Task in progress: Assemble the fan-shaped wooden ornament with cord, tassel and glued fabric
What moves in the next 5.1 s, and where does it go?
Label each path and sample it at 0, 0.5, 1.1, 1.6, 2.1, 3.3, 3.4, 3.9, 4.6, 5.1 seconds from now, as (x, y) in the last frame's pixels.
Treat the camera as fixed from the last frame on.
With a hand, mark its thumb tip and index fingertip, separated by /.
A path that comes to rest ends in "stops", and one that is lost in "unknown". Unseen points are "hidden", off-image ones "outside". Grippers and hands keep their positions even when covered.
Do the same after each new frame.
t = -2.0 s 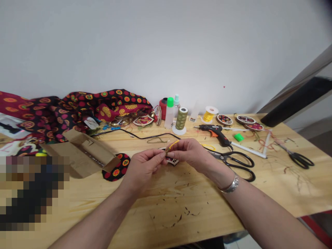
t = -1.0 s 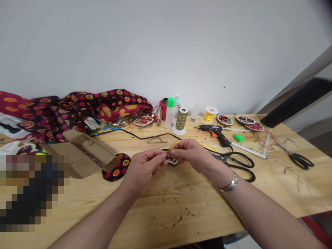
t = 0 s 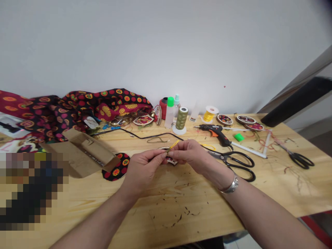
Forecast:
yellow cord loop with thin thread: (173, 146) (172, 148) (176, 152) (177, 155) (176, 153) (169, 146) stops
left hand: (166, 154)/(169, 154) (165, 154)/(167, 161) (168, 158)/(166, 165) (170, 159)/(169, 165) (168, 157)/(167, 163) (163, 152)/(165, 154) (163, 152)/(165, 155) (162, 151)/(163, 157) (165, 153)/(166, 157) (165, 153)/(169, 154)
right hand: (168, 154)/(171, 159) (166, 155)/(171, 160) (174, 158)/(161, 139) (171, 158)/(172, 159) (171, 157)/(169, 156) (167, 152)/(168, 157) (167, 151)/(169, 158) (166, 153)/(166, 157) (166, 150)/(166, 152) (167, 150)/(167, 153)

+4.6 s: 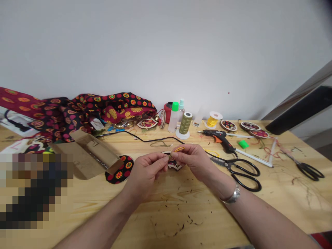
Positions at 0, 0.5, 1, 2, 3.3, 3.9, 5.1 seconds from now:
yellow cord loop with thin thread: (176, 150) (176, 150) (176, 149) (169, 149) (170, 149) (166, 145) (171, 154)
left hand: (170, 157)/(171, 162) (170, 157)/(173, 158) (170, 160)/(173, 163) (166, 154)/(167, 158) (166, 155)/(166, 159) (164, 152)/(163, 156) (168, 159)/(169, 161)
right hand: (171, 155)/(171, 157) (172, 154)/(172, 157) (172, 154)/(172, 156) (173, 152)/(172, 152) (175, 149)/(175, 151) (170, 159)/(169, 162) (173, 157)/(171, 159)

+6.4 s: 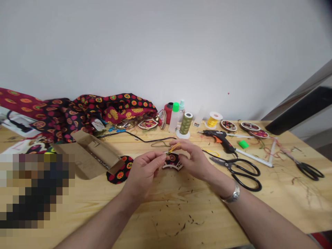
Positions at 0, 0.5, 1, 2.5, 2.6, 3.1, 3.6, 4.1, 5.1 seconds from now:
yellow cord loop with thin thread: (171, 149) (170, 151) (168, 151) (170, 152) (170, 152) (171, 155) (171, 160) (180, 158) (171, 156)
left hand: (167, 155)/(169, 160) (168, 155)/(169, 159) (166, 155)/(168, 156) (167, 155)/(169, 158) (166, 154)/(168, 157) (167, 156)/(169, 160) (171, 162)/(174, 165) (172, 161)/(174, 164) (167, 157)/(170, 159)
right hand: (178, 157)/(170, 153) (169, 158)/(171, 160) (172, 163)/(166, 165) (171, 160)/(171, 167) (172, 160)/(172, 169) (175, 166)/(177, 175) (177, 167)/(175, 170) (175, 157)/(174, 163) (175, 166)/(173, 171)

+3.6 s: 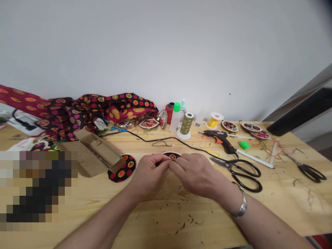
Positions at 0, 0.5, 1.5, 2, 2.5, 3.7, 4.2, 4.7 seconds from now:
yellow cord loop with thin thread: (172, 159) (180, 158) (172, 155) (179, 165) (178, 161) (167, 149) (169, 152) (176, 157)
left hand: (171, 162)/(175, 165) (172, 161)/(174, 164) (167, 157)/(171, 159) (177, 169)/(183, 172) (178, 167)/(181, 173) (165, 150)/(164, 155) (166, 153)/(168, 156) (170, 157)/(169, 161)
right hand: (177, 167)/(175, 170) (175, 157)/(175, 163) (175, 166)/(173, 171) (178, 159)/(175, 162) (175, 156)/(174, 160) (177, 175)/(172, 179) unknown

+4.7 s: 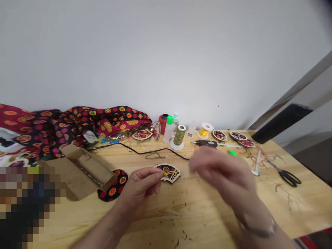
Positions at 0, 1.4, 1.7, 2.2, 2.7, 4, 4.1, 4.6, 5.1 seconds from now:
yellow cord loop with thin thread: (169, 173) (174, 182) (176, 182) (174, 179) (175, 183) (175, 180) (174, 180) (175, 181) (173, 177)
left hand: (163, 173)/(163, 178) (172, 183)/(175, 184) (169, 179)/(172, 183) (168, 177)/(171, 181) (170, 178)/(173, 182) (169, 177)/(171, 182) (169, 177)/(171, 182) (170, 177)/(171, 182) (168, 175)/(170, 177)
right hand: (196, 166)/(184, 159) (170, 172)/(172, 176) (172, 169)/(173, 170) (171, 173)/(168, 172) (171, 175)/(171, 178) (172, 171)/(171, 173) (171, 174)/(170, 176) (172, 173)/(172, 177) (178, 160)/(175, 163)

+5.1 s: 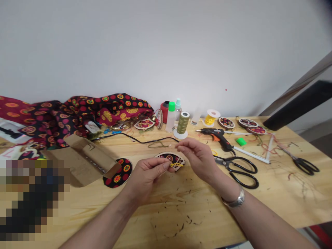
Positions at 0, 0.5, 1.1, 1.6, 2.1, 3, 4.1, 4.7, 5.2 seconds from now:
yellow cord loop with thin thread: (175, 165) (169, 158) (168, 159) (168, 161) stops
left hand: (171, 163)/(173, 165) (169, 159)/(169, 159) (167, 161)/(169, 157) (165, 164)/(170, 161) stops
right hand: (180, 148)/(177, 151) (173, 169)/(164, 167) (169, 163)/(167, 165) (171, 167)/(171, 169) (175, 166)/(176, 169) (169, 167)/(170, 170) (168, 169)/(172, 173) (169, 167)/(174, 172) (169, 164)/(171, 170)

